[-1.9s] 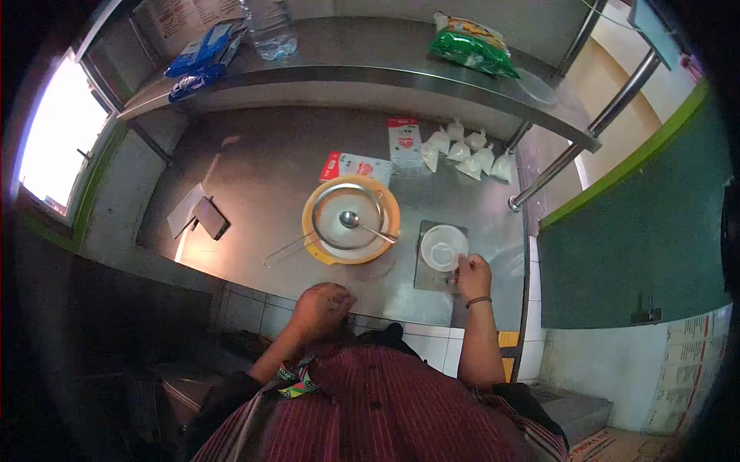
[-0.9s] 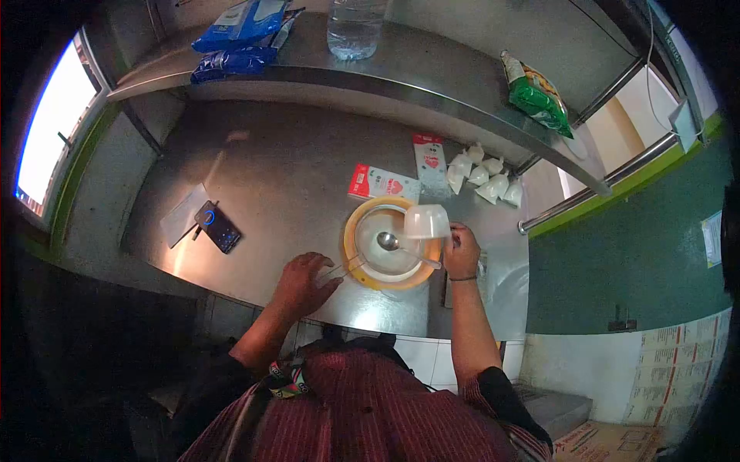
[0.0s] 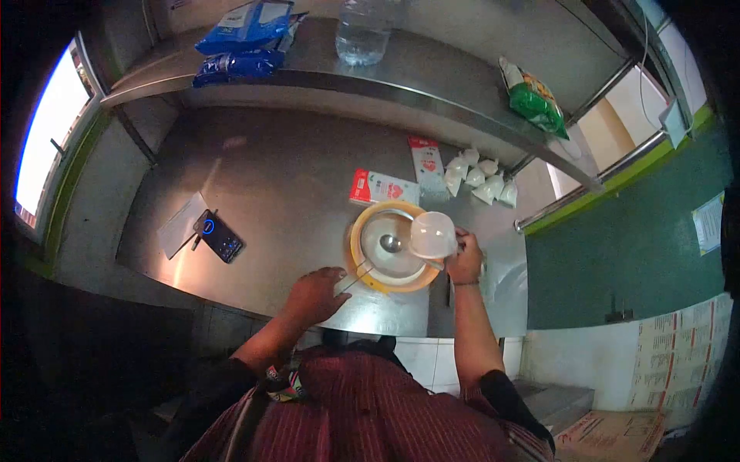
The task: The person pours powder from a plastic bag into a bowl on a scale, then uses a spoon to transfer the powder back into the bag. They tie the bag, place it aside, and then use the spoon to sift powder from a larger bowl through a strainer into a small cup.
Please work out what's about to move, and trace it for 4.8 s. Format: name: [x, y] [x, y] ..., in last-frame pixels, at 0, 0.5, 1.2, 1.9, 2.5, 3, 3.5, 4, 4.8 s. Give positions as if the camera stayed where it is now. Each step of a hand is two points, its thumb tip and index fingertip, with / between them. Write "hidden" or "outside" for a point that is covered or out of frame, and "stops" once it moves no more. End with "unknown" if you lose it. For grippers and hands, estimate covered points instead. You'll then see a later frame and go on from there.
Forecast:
translucent plastic measuring cup: [432, 236] [429, 235] [487, 249] [485, 267] stops
metal spoon: [406, 251] [406, 251] [406, 251] [406, 251] [406, 251] [407, 253] [403, 244] [423, 239] [416, 250]
left hand: [347, 294]/[341, 270] [346, 293]/[337, 272] [344, 295]/[335, 275] [363, 285]/[351, 264] [365, 283]/[350, 263] [369, 272]/[352, 273] [367, 275]/[358, 266] [358, 266]/[353, 257] [357, 268]/[357, 262]
right hand: [449, 233]/[455, 233] [446, 237]/[454, 236] [491, 263]/[495, 269] [495, 276]/[491, 289] [502, 274]/[504, 285] [434, 267]/[448, 254] [426, 270]/[429, 266] [437, 274]/[439, 262] [430, 279]/[432, 270]

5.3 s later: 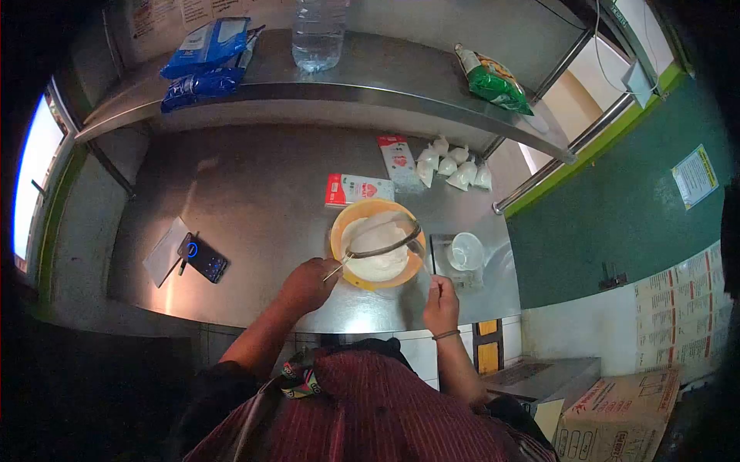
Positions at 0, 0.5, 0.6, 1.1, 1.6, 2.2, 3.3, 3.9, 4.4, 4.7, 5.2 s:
metal mesh strainer: [382, 234] [384, 244] [383, 245] [378, 248] [379, 248] [383, 247] [373, 220] [373, 219] [388, 221] [391, 226] [391, 236]
metal spoon: [429, 256] [423, 236] [401, 241] [398, 238] [399, 240] [398, 240] [404, 259] stops
left hand: [337, 271]/[336, 266] [337, 275]/[341, 266] [339, 277]/[343, 267] [334, 280]/[338, 270] [337, 279]/[337, 271] [341, 280]/[341, 269] [336, 269]/[337, 261] [347, 270]/[346, 268] [373, 275]/[376, 278] [386, 282]/[387, 283] [388, 293]/[389, 294]
right hand: [435, 281]/[434, 274] [439, 265]/[440, 256] [417, 266]/[417, 256] [416, 272]/[413, 249] [418, 275]/[418, 252] [416, 275]/[418, 251] [421, 279]/[416, 273] [417, 262]/[416, 260] [451, 303]/[469, 289] [438, 313]/[444, 288] [473, 296]/[479, 287]

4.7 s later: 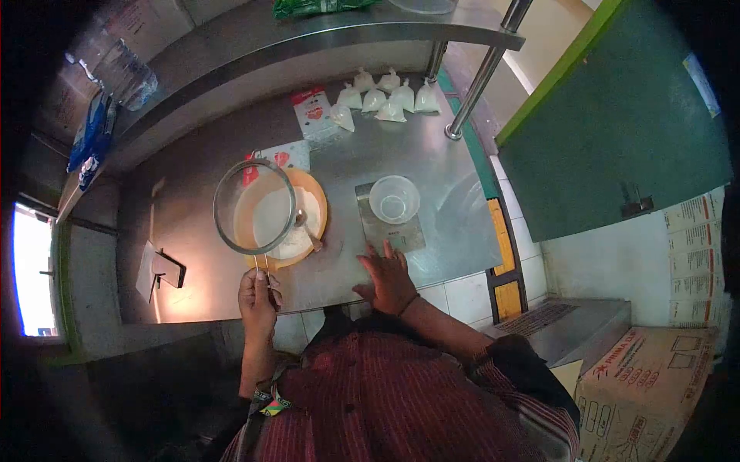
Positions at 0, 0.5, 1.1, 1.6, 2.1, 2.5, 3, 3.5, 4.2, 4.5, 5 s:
translucent plastic measuring cup: [394, 200] [394, 200] [394, 200] [394, 200] [394, 200] [394, 200] [394, 200] [400, 199] [287, 194] [306, 201] [314, 168]
metal mesh strainer: [254, 207] [255, 219] [253, 216] [254, 213] [248, 221] [248, 224] [239, 221] [221, 219] [209, 232] stops
left hand: [259, 269]/[267, 268] [263, 281]/[272, 279] [264, 277]/[272, 278] [262, 273]/[270, 274] [263, 279]/[267, 282] [265, 282]/[268, 284] [254, 282]/[253, 278] [233, 285]/[232, 277] [224, 296]/[223, 289] stops
right hand: [359, 285]/[364, 254] [412, 256]/[420, 243] [421, 261]/[423, 257] [424, 258]/[425, 256] [420, 249]/[424, 247] [389, 276]/[391, 271] [330, 256]/[346, 250] [414, 204]/[424, 217] [305, 193]/[305, 184] [325, 194]/[321, 184] [336, 180]/[342, 179]

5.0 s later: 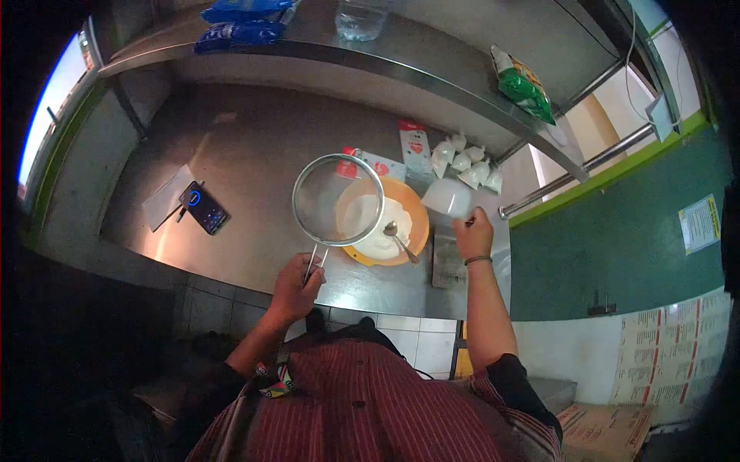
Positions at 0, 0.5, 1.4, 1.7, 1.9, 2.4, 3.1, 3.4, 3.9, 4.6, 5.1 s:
translucent plastic measuring cup: [447, 199] [468, 248] stops
metal mesh strainer: [338, 200] [347, 204] [359, 205] [371, 205] [371, 206] [376, 200] [367, 188] [359, 183] [365, 186] [352, 197] [372, 209]
metal spoon: [400, 240] [400, 240] [400, 242] [401, 244] [399, 236] [395, 237] [414, 222] [412, 228] [406, 242] [407, 236] [398, 225]
left hand: [319, 269]/[316, 260] [326, 268]/[323, 259] [335, 265]/[332, 257] [345, 262]/[342, 258] [346, 262]/[343, 258] [352, 257]/[346, 251] [346, 244]/[345, 243] [340, 242]/[336, 243] [339, 246]/[337, 242] [322, 256]/[321, 241] [339, 263]/[338, 251]
right hand: [462, 216]/[469, 217] [476, 260]/[473, 263] [408, 256]/[417, 256] [408, 249]/[418, 252] [411, 239]/[416, 243] [412, 254]/[418, 252] [425, 241]/[431, 236] [421, 244]/[427, 237] [420, 239]/[416, 243] [429, 247]/[423, 248] [426, 240]/[417, 241]

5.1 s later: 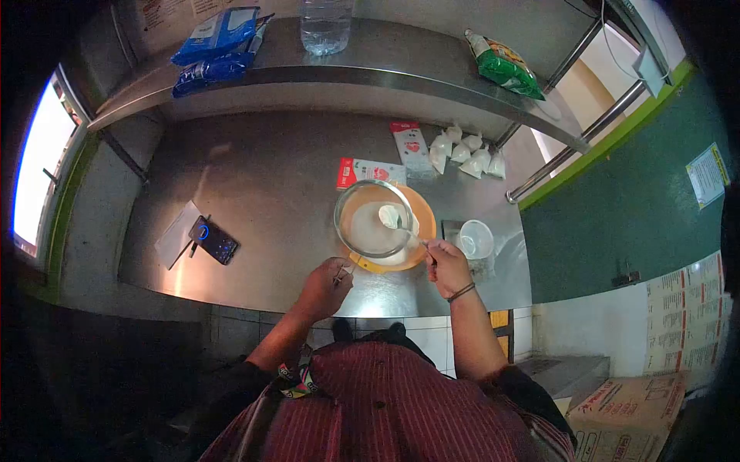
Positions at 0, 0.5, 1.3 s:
metal mesh strainer: [373, 218] [441, 221] [488, 230]
metal spoon: [404, 229] [458, 235] [495, 241]
left hand: [349, 276]/[347, 264] [413, 275]/[408, 263] [472, 276]/[464, 267]
right hand: [432, 240]/[424, 243] [483, 251]/[475, 251] [511, 255]/[505, 255]

